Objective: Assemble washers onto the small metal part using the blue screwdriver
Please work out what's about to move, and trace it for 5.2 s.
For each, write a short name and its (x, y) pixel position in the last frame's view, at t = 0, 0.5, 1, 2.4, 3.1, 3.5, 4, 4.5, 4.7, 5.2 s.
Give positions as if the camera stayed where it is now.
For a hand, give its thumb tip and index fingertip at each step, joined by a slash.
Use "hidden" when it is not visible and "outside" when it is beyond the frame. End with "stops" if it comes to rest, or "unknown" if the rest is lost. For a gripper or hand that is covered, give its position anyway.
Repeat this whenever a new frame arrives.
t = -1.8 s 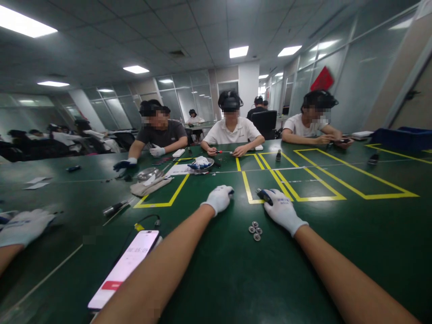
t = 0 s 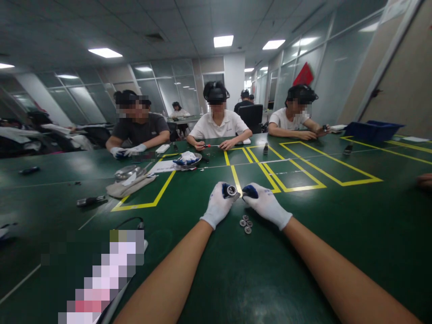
left hand: (239, 193)/(230, 188) (238, 190)/(232, 190) (239, 195)/(234, 191) (234, 195)/(235, 187) stops
right hand: (245, 197)/(243, 192) (243, 190)/(241, 188) (242, 191)/(241, 186) (240, 195)/(236, 192) (236, 199)/(230, 196) (237, 200)/(231, 192) (236, 200)/(231, 195) (236, 200)/(233, 200) (237, 198)/(232, 196) (233, 202)/(228, 196)

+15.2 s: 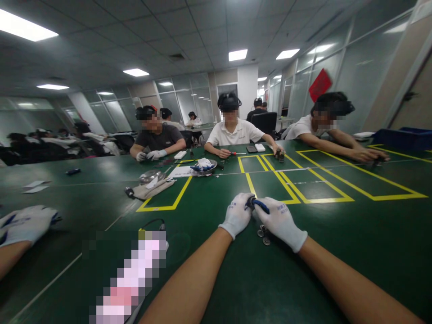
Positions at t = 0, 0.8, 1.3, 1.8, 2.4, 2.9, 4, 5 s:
right hand: (257, 205)/(256, 210) (257, 206)/(255, 208) (256, 208)/(255, 207) (256, 205)/(255, 210) (256, 204)/(257, 206) (256, 205)/(255, 207) (255, 205)/(255, 207) (258, 202)/(257, 201)

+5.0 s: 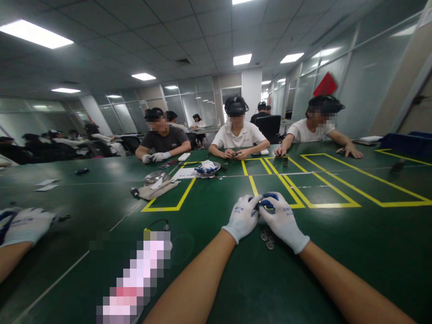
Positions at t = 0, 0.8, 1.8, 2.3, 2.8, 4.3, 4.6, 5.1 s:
silver ring washer: (264, 237) (264, 237) (264, 237) (264, 237) (262, 234) hidden hidden (262, 225)
silver ring washer: (270, 245) (270, 245) (270, 245) (270, 245) (264, 241) (258, 236) stops
left hand: (258, 211)/(262, 197) (252, 202)/(253, 201) (138, 206)/(138, 211) unknown
right hand: (262, 205)/(261, 204) (265, 208)/(264, 205) (295, 237)/(285, 231) (282, 269)/(273, 263) (272, 244)/(266, 231) (256, 228)/(255, 228) (259, 226)/(258, 224) (269, 214)/(266, 209)

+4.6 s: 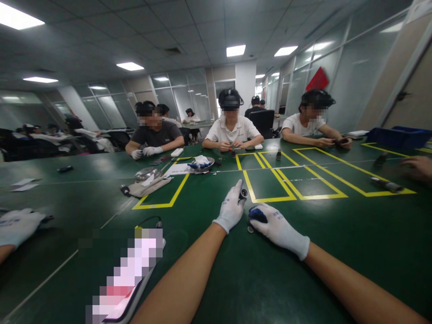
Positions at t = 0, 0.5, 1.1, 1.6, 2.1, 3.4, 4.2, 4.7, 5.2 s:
silver ring washer: hidden (255, 218) (255, 218) hidden hidden hidden (250, 226) (250, 226) (251, 221)
silver ring washer: (264, 228) (264, 228) (260, 223) (257, 224) (254, 224) hidden hidden (260, 223) (260, 221)
left hand: (244, 199)/(242, 180) (244, 200)/(245, 185) stops
right hand: (252, 220)/(251, 217) (262, 207)/(259, 203) (262, 219)/(256, 217) (261, 224)/(252, 223) (263, 222)/(256, 221) (264, 222)/(256, 222) (256, 224)/(255, 223) (253, 234)/(257, 213) (256, 232)/(258, 215)

